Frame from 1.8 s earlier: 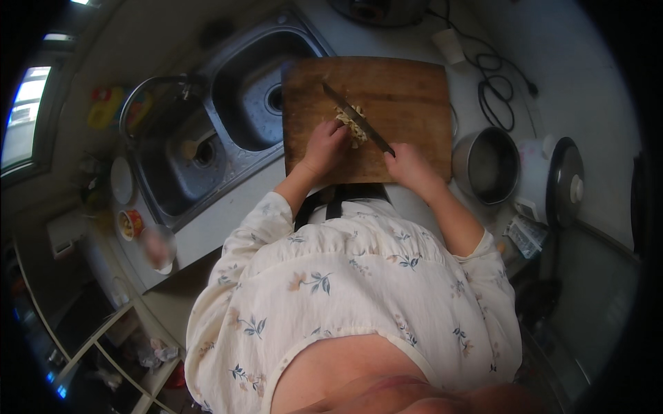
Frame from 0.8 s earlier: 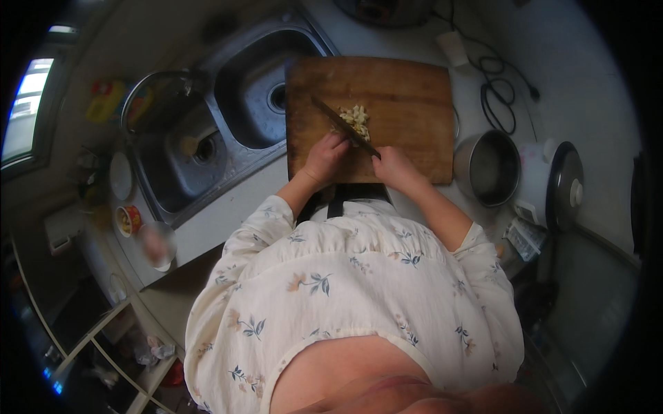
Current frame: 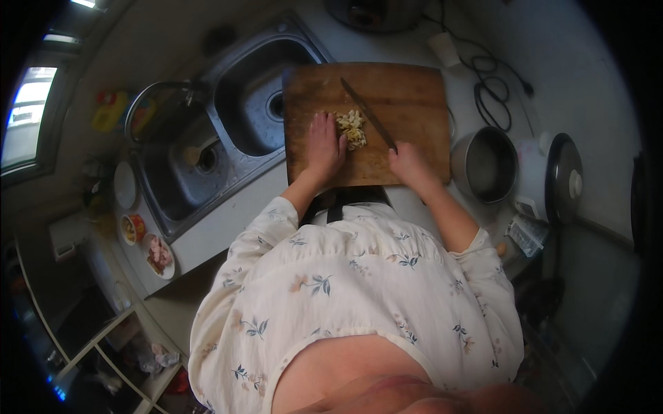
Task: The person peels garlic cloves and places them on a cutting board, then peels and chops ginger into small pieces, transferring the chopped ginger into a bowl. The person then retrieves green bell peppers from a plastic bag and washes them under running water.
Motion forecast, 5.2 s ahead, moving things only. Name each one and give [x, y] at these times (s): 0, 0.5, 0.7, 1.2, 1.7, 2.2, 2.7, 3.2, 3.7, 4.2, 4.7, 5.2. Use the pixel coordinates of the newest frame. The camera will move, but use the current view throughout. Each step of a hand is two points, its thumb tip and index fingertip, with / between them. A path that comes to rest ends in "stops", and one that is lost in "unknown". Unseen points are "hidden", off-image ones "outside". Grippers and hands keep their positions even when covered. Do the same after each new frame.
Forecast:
cleaver with wooden handle: [372, 118] [385, 123] [390, 118] [395, 121] [398, 148] [410, 129] [415, 119] [417, 120] [415, 123] [414, 132] [416, 132] [402, 133]
left hand: [343, 137]/[334, 116] [331, 135]/[332, 129] [333, 133]/[339, 130] [354, 143]/[356, 123] [353, 139]/[338, 111] [332, 132]/[335, 120] [328, 139]/[326, 122] [329, 140]/[326, 130] [330, 144]/[329, 131] [326, 142]/[319, 125] [235, 143]/[231, 140] [155, 195]/[159, 192]
right hand: [389, 152]/[391, 155] [398, 154]/[398, 158] [402, 149]/[404, 148] [407, 157]/[412, 136] [416, 184]/[422, 168] [427, 152]/[427, 160] [432, 135]/[426, 144] [428, 140]/[426, 146] [421, 146]/[432, 145] [424, 156]/[425, 158] [430, 144]/[439, 139] [364, 120]/[362, 112]

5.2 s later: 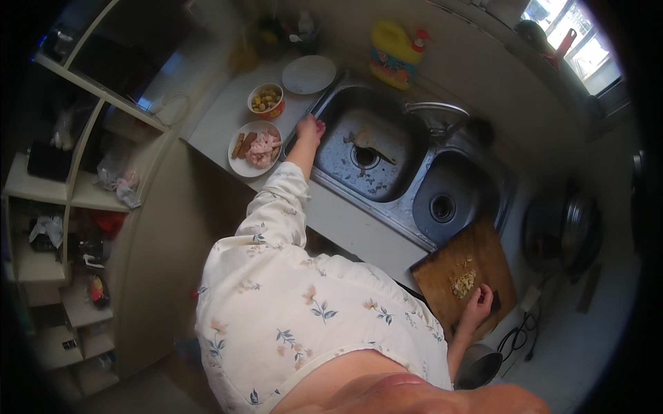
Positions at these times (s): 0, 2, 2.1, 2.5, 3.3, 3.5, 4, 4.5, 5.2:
cleaver with wooden handle: [493, 302] [493, 302] [493, 302] [493, 302] [493, 302] [493, 302] [493, 302] [493, 302] [468, 317]
white plate with grey flower print: [309, 75] [428, 194] [430, 195] [451, 205] [436, 182] [420, 181] [414, 197] [382, 160] [466, 230]
beige dishcloth: hidden [416, 411] [416, 411] [424, 406] [400, 202] [441, 185] [425, 181] [385, 238] [386, 244]
left hand: [311, 113]/[316, 117] [385, 174]/[394, 169] [388, 176]/[396, 170] [405, 184]/[416, 181] [382, 183]/[397, 170] [374, 182]/[389, 171] [375, 188]/[391, 183] [342, 161]/[351, 147] [441, 209]/[444, 204]
right hand: [480, 291]/[483, 286] [427, 389]/[432, 399] [420, 397]/[426, 407] outside [395, 225]/[397, 212] [422, 203]/[431, 194] [419, 189]/[423, 181] [379, 239]/[389, 228] [441, 333]/[454, 334]

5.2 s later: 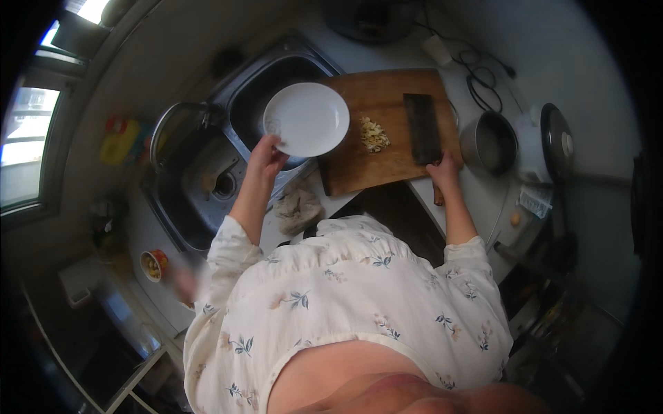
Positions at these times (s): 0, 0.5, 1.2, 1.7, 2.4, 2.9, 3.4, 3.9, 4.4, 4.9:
cleaver with wooden handle: [424, 135] [419, 174] [369, 180] [408, 126] [385, 86] [423, 93] [428, 119] [428, 113] stops
pile of chopped ginger: [374, 136] [374, 136] [377, 100] [378, 78] [378, 77] [379, 76] [373, 81] [400, 113] [470, 209] [481, 204]
white plate with grey flower print: [307, 120] [376, 82] [377, 82] [377, 82] [377, 82] [377, 82] [374, 84] [401, 119] [468, 212] [481, 206]
left hand: [280, 139]/[279, 131] [349, 91]/[348, 90] [380, 148]/[375, 127] [376, 57]/[380, 67] [361, 48]/[389, 61] [369, 81]/[358, 65] [343, 93]/[344, 89] [352, 110]/[356, 110] [338, 114]/[338, 103] [271, 131]/[265, 122]
right hand: [431, 168]/[440, 153] [413, 205]/[423, 201] [357, 210]/[369, 206] [396, 166]/[407, 165] [387, 119]/[393, 117] [419, 124]/[422, 126] [416, 160]/[419, 141] [417, 144]/[410, 150] [468, 234]/[466, 231] [479, 223]/[468, 221]

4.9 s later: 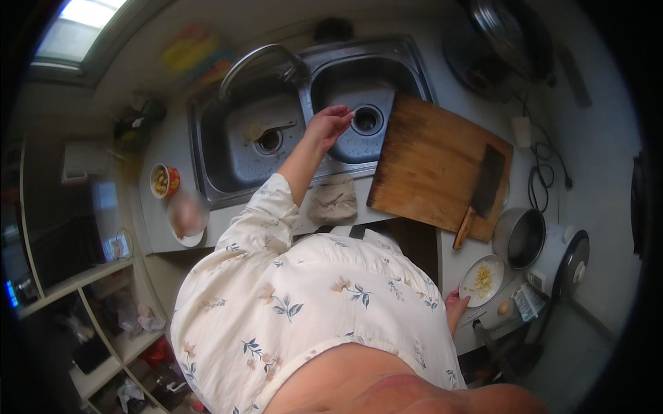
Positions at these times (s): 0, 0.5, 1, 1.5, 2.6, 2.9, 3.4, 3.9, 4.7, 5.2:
beige dishcloth: [333, 200] [333, 200] [333, 200] [333, 200] [332, 197] [318, 187] [255, 198] [251, 202] hidden hidden
left hand: [346, 117]/[345, 106] [263, 121]/[264, 114] [255, 117]/[257, 109] [250, 96]/[257, 91] [321, 185]/[327, 173] [311, 188]/[309, 175] [253, 207]/[250, 199] [261, 216]/[247, 205] [328, 332]/[331, 330] [370, 325]/[373, 322]
right hand: [472, 295]/[464, 288] [405, 176]/[397, 186] [286, 73]/[288, 78] [245, 99]/[250, 100] [356, 166]/[354, 159] [339, 180]/[340, 167] [336, 194]/[334, 170] [291, 205]/[271, 191] [262, 281]/[262, 275] [260, 312]/[259, 306]

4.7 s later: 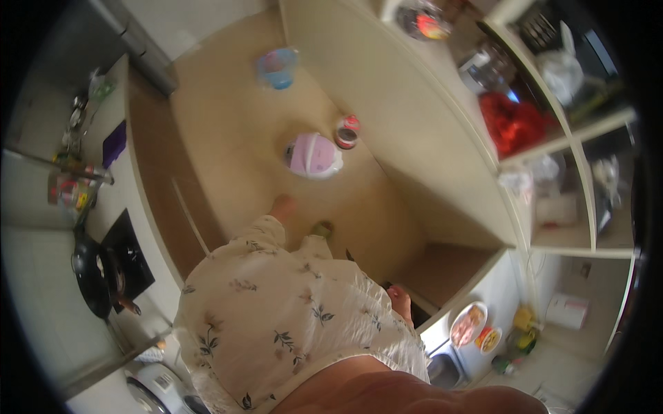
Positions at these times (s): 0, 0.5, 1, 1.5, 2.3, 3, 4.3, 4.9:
clear plastic bag of green peppers: hidden hidden [99, 89] [99, 89] [99, 89] [106, 91] [154, 224] [110, 186]
left hand: [292, 206]/[290, 208] [253, 234]/[252, 238] [234, 235]/[233, 235] [209, 227]/[208, 228] [193, 241]/[194, 244] [203, 215]/[206, 216] [117, 194]/[114, 206] [106, 210]/[106, 207]
right hand: [389, 290]/[391, 288] [383, 241]/[386, 243] [324, 188]/[329, 189] [335, 147]/[337, 151] [155, 90]/[161, 89] [104, 71]/[111, 71] [114, 206]/[114, 200] [108, 205]/[111, 216]

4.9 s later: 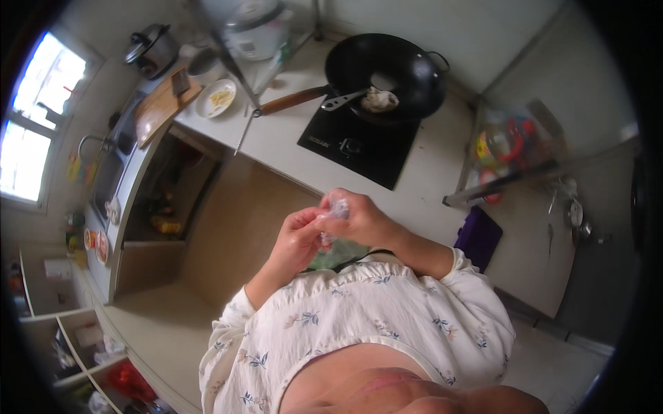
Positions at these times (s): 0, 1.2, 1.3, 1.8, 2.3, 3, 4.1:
clear plastic bag of green peppers: [338, 252] [402, 204] [402, 204] [404, 197] [412, 190] [413, 212] [402, 196]
left hand: [323, 216]/[331, 217] [399, 168]/[396, 162] [402, 165]/[401, 159] [417, 153]/[404, 156] [428, 154]/[415, 156] [417, 182]/[412, 193] [414, 161]/[413, 152]
right hand: [319, 226]/[322, 207] [419, 169]/[423, 173] [422, 167]/[426, 171] [418, 145]/[420, 148] [447, 142]/[454, 147] [423, 188]/[419, 198] [438, 159]/[427, 164]

